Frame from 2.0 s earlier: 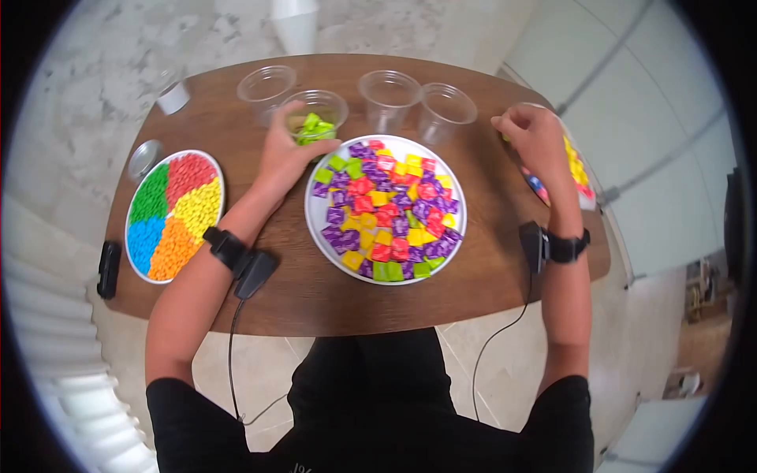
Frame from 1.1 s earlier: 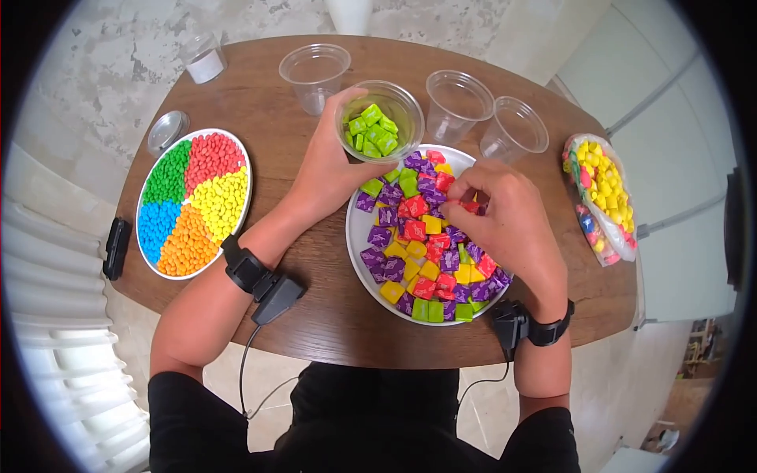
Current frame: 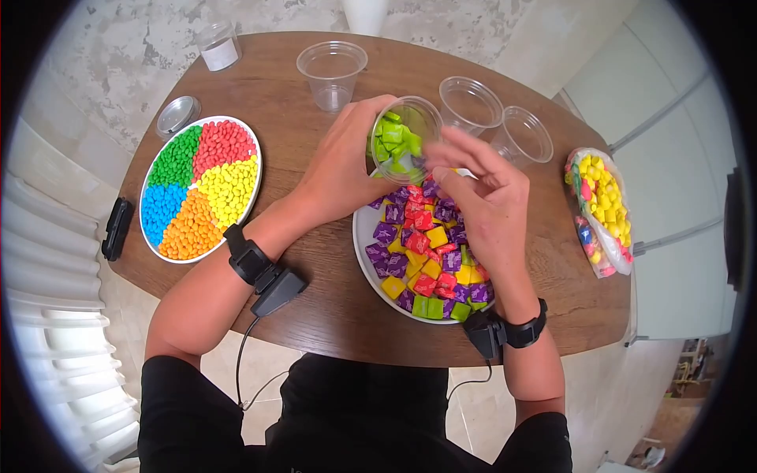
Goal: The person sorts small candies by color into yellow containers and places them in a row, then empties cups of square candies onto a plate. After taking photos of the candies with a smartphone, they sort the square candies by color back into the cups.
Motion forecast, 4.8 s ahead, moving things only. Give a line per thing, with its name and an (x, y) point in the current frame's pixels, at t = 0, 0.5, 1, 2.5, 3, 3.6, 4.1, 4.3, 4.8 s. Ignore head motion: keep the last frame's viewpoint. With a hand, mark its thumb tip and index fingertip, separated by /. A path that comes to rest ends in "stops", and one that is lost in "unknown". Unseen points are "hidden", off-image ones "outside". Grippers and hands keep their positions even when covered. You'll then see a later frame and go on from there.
clear plastic cup with green candies: (403, 138) (376, 114) (386, 119) (375, 116) (380, 119) (391, 125) (381, 118) (371, 106) (382, 112)
green square candy: hidden hidden hidden hidden (399, 183) (444, 168) hidden hidden hidden
left hand: (403, 176)/(396, 102) (398, 150)/(365, 90) (402, 159)/(368, 91) (391, 150)/(363, 87) (395, 156)/(369, 91) (396, 165)/(381, 94) (395, 155)/(372, 89) (391, 136)/(358, 82) (399, 149)/(370, 77)
right hand: (435, 170)/(430, 148) (427, 186)/(418, 170) (425, 196)/(418, 182) (416, 193)/(404, 173) (413, 196)/(404, 174) (450, 171)/(454, 172) (440, 175)/(428, 164) (389, 207)/(382, 189) (402, 199)/(409, 195)

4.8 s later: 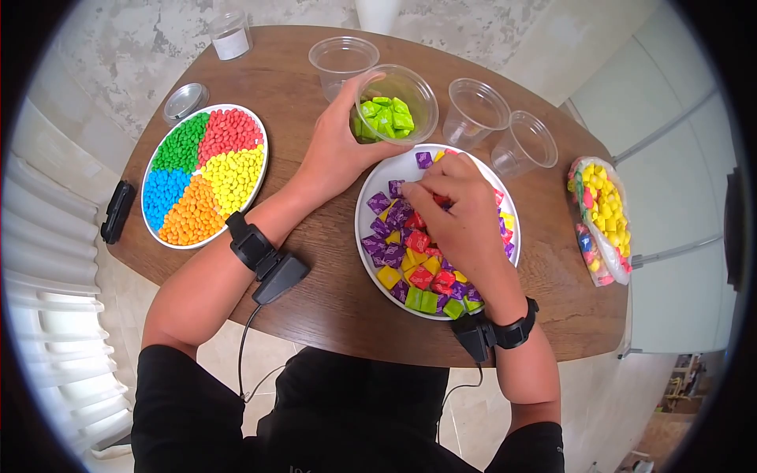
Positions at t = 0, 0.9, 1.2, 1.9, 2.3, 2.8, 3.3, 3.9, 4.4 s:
clear plastic cup with green candies: (392, 108) (392, 105) (393, 109) (430, 152) (414, 131) (412, 126) (414, 130) (427, 152) (410, 127)
green square candy: hidden (466, 254) (465, 250) (476, 158) hidden hidden hidden hidden hidden
green square candy: (428, 303) (428, 303) (428, 303) (428, 303) (428, 303) (428, 303) (445, 251) (466, 172) hidden
left hand: (407, 146)/(381, 73) (408, 140)/(375, 79) (409, 144)/(378, 83) (423, 187)/(427, 107) (415, 175)/(409, 94) (414, 173)/(405, 92) (414, 178)/(409, 95) (419, 186)/(428, 108) (413, 172)/(405, 91)
right hand: (407, 194)/(414, 192) (477, 248)/(479, 244) (472, 262)/(481, 247) (476, 177)/(473, 172) (459, 247)/(458, 239) (445, 304)/(446, 284) (440, 280)/(448, 272) (477, 174)/(470, 169) (424, 258)/(430, 248)

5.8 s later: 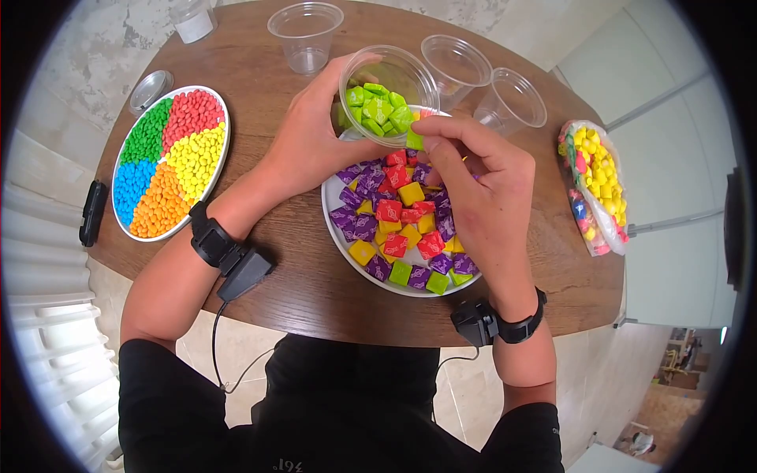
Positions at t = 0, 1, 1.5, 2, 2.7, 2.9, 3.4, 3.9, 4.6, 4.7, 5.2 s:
clear plastic cup with green candies: (384, 97) (378, 90) (363, 82) (360, 92) (358, 100) (358, 112) (354, 101) (368, 96) (390, 115) (393, 117) (408, 139)
green square candy: (400, 273) (400, 273) (397, 271) (408, 213) (423, 120) hidden hidden hidden hidden hidden hidden
green square candy: (438, 283) (438, 283) hidden hidden hidden hidden hidden hidden (448, 278) (447, 259) hidden
left hand: (384, 147)/(382, 57) (389, 143)/(373, 56) (379, 118)/(351, 51) (340, 126)/(327, 58) (344, 132)/(334, 63) (351, 139)/(344, 75) (343, 131)/(340, 71) (343, 126)/(334, 59) (388, 156)/(384, 79) (392, 159)/(388, 79) (398, 178)/(403, 96)
right hand: (432, 145)/(424, 133) (435, 144)/(438, 119) (412, 278)/(428, 269) (395, 273)/(402, 247) (392, 207)/(411, 189) (416, 168)/(441, 163) (422, 158)/(430, 154) (447, 243)/(450, 224) (450, 282)/(451, 268) (454, 267)/(458, 253) (472, 170)/(468, 145)

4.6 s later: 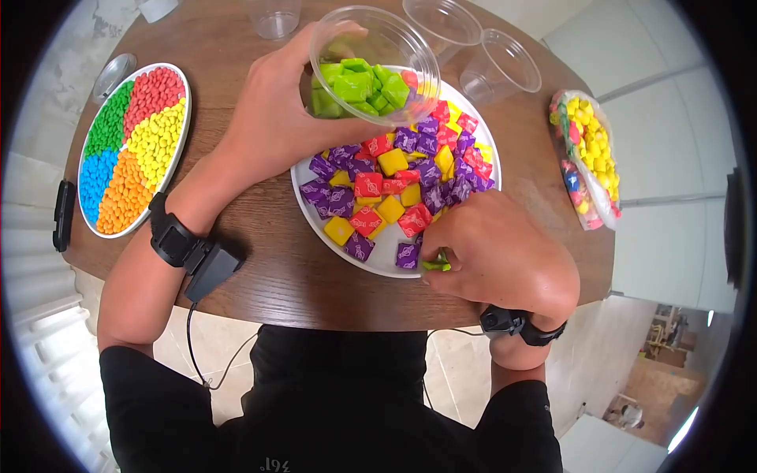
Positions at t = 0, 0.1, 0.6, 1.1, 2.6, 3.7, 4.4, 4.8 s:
clear plastic cup with green candies: (370, 71) (374, 73) (392, 100) (371, 80) (352, 37) (412, 15) stops
clear plastic cup: (274, 14) (274, 14) (274, 14) (274, 14) (274, 14) (274, 14) (274, 14) outside
green square candy: (436, 265) (437, 245) hidden hidden hidden hidden hidden hidden
left hand: (367, 123)/(364, 33) (373, 127)/(369, 33) (379, 150)/(387, 51) (378, 130)/(368, 39) (360, 96)/(337, 12) (325, 65)/(287, 2) (310, 29)/outside (301, 24)/(288, 10)
right hand: (440, 270)/(441, 254) (444, 254)/(449, 238) (473, 141)/(469, 110) (449, 254)/(458, 236) (504, 101)/(488, 81) (454, 184)/(461, 161) (455, 177)/(467, 173) (452, 175)/(463, 171)

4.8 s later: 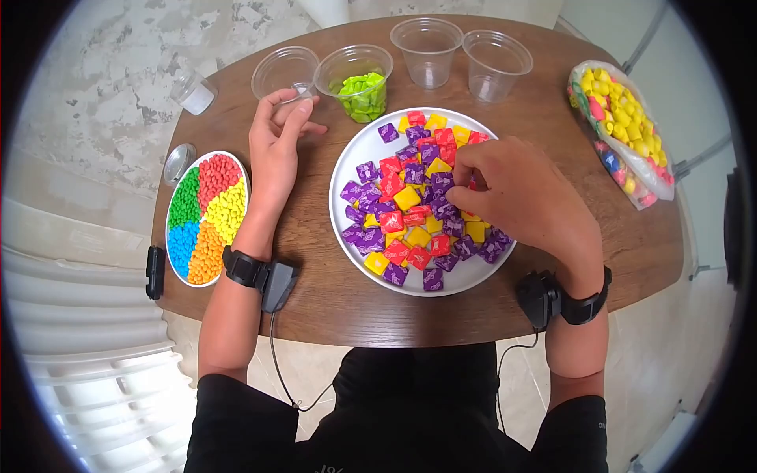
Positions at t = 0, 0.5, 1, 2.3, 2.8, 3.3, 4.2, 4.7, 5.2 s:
clear plastic cup: (289, 80) (243, 59) (431, 111) (413, 128) (346, 98) (352, 116) (357, 119) (349, 113) (356, 116)
purple square candy: hidden hidden hidden hidden (440, 183) (440, 184) (344, 133) stops
left hand: (306, 103)/(296, 92) (269, 99)/(268, 78) (387, 186)/(381, 156) (396, 170)/(398, 83) (361, 143)/(319, 79) (369, 154)/(324, 87) (368, 161)/(339, 81) (369, 154)/(329, 78) (369, 160)/(329, 78)
right hand: (460, 194)/(474, 186) (450, 156)/(467, 158) (461, 96)/(473, 113) (419, 151)/(428, 164) (437, 144)/(447, 139) (435, 196)/(450, 178) (422, 148)/(434, 148) (439, 196)/(437, 185) (427, 173)/(444, 160)

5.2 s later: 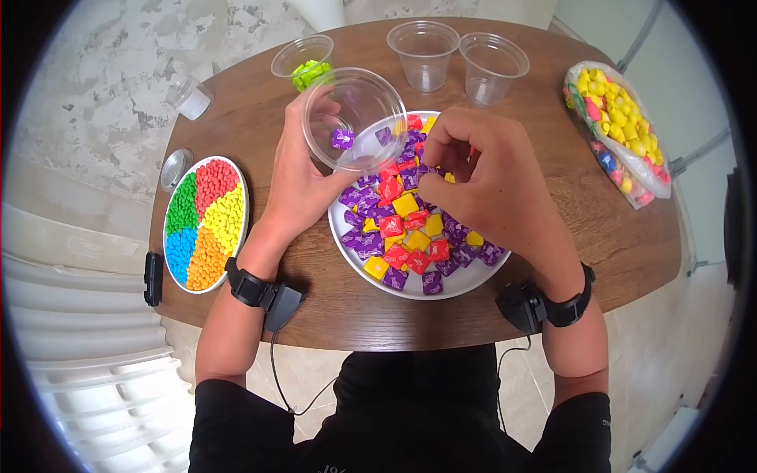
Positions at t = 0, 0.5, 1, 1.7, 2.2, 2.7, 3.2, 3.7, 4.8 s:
clear plastic cup: (354, 121) (375, 139) (359, 129) (359, 128) (364, 134) (356, 126) (365, 133) (373, 142) (358, 129)
left hand: (368, 165)/(327, 83) (378, 174)/(356, 97) (377, 172)/(338, 92) (372, 171)/(336, 87) (379, 180)/(348, 92) (374, 172)/(336, 86) (383, 175)/(345, 88) (378, 177)/(361, 98) (372, 167)/(330, 85)
right hand: (426, 177)/(443, 164) (426, 175)/(463, 176) (436, 164)/(459, 166) (443, 184)/(480, 182) (411, 159)/(423, 153) (441, 210)/(436, 197) (424, 161)/(444, 152) (411, 150)/(419, 142) (425, 154)/(433, 142)

